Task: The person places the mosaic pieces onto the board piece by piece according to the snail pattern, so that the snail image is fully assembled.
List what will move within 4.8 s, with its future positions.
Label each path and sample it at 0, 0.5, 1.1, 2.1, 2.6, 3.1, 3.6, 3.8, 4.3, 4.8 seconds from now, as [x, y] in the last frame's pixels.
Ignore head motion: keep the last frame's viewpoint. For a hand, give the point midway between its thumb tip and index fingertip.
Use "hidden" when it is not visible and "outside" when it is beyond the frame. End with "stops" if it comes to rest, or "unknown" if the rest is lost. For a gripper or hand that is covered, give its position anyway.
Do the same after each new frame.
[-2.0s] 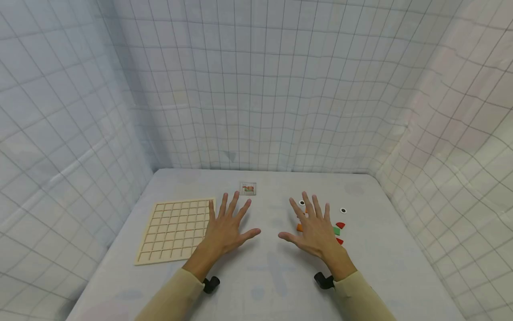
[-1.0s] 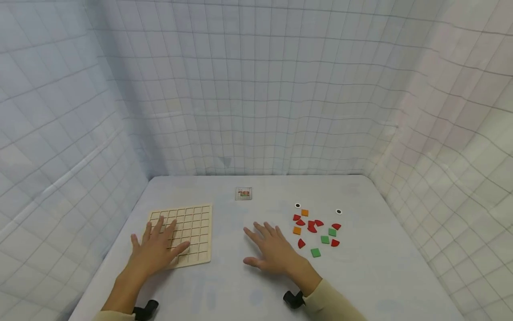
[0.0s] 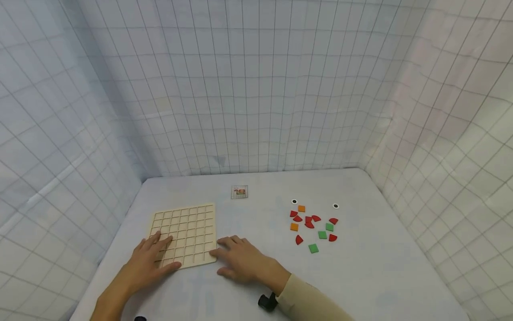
wooden grid board: [181, 236] [194, 236] [214, 237] [254, 236] [262, 236] stops
left hand: [168, 250] [181, 252] [199, 255] [238, 254] [245, 254] [245, 254] [245, 254] [245, 254] [245, 253] [236, 254]
right hand: [205, 262] [216, 265] [235, 264] [276, 265] [283, 265] [283, 259] [286, 217] [287, 208] stops

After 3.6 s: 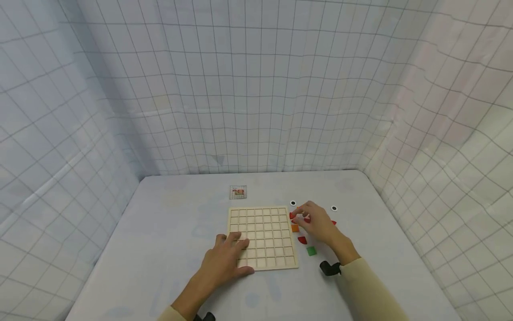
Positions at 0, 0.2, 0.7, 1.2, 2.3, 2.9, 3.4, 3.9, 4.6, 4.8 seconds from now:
black and white eye tile: [293, 203] [293, 203] [293, 203] [293, 204] [281, 205] [254, 215] [245, 219] [244, 220] stops
right hand: [285, 218] [286, 209] [286, 204] [285, 205] [272, 206] [245, 217] [237, 221] [236, 221] stops

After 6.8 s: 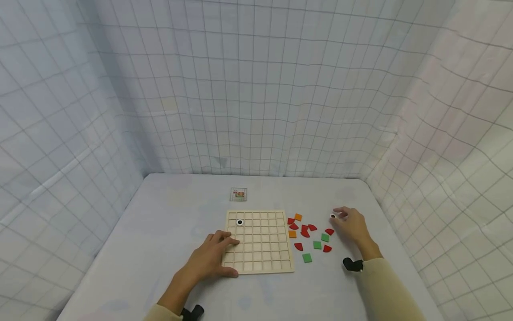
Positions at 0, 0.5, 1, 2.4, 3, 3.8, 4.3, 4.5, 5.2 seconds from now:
black and white eye tile: [333, 216] [333, 217] [333, 217] [303, 215] [280, 217] [254, 222] [251, 222] stops
right hand: [324, 215] [323, 218] [323, 217] [293, 215] [270, 218] [245, 223] [243, 224] stops

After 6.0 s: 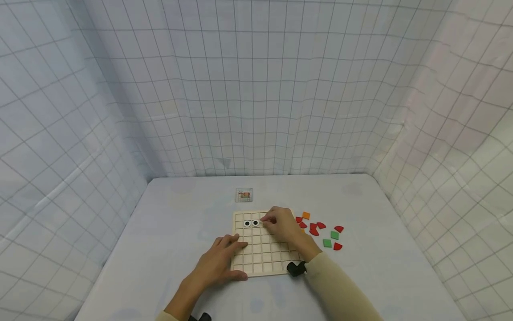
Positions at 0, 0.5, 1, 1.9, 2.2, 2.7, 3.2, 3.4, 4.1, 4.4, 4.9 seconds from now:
red quarter-circle tile: [299, 219] [299, 219] [299, 219] [299, 219] [299, 219] [299, 217] [290, 215] [285, 217] [262, 224] [254, 228] [249, 229]
right hand: [254, 222] [275, 219] [290, 220] [289, 221] [290, 222] [289, 219] [282, 217] [276, 218] [255, 222] [247, 226] [240, 226]

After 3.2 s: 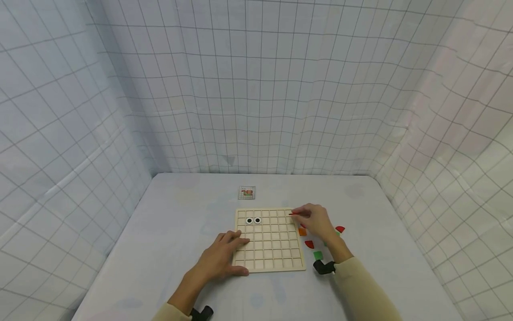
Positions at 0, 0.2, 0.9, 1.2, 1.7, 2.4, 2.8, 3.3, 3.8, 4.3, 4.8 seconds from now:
red quarter-circle tile: [293, 214] [288, 216] [265, 222] [256, 225] [251, 226] stops
right hand: [284, 216] [278, 217] [257, 220] [250, 223] [243, 223] [242, 226] [242, 227] [246, 235] [258, 229] [285, 223] [296, 225]

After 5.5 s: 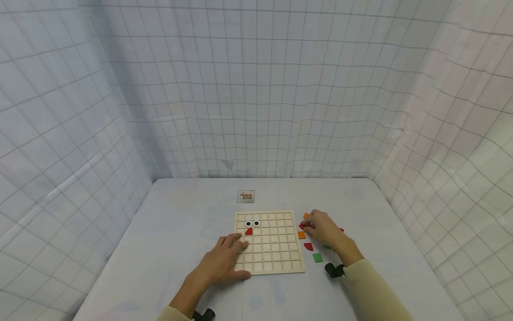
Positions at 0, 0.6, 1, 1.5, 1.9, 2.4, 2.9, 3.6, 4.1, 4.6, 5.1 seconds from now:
red quarter-circle tile: [303, 226] [301, 221] [301, 220] [294, 218] [282, 222] [267, 226] [257, 228] [256, 232] stops
right hand: [293, 227] [292, 223] [292, 223] [286, 218] [274, 220] [259, 224] [249, 226] [248, 230] [249, 232] [250, 237] [253, 237]

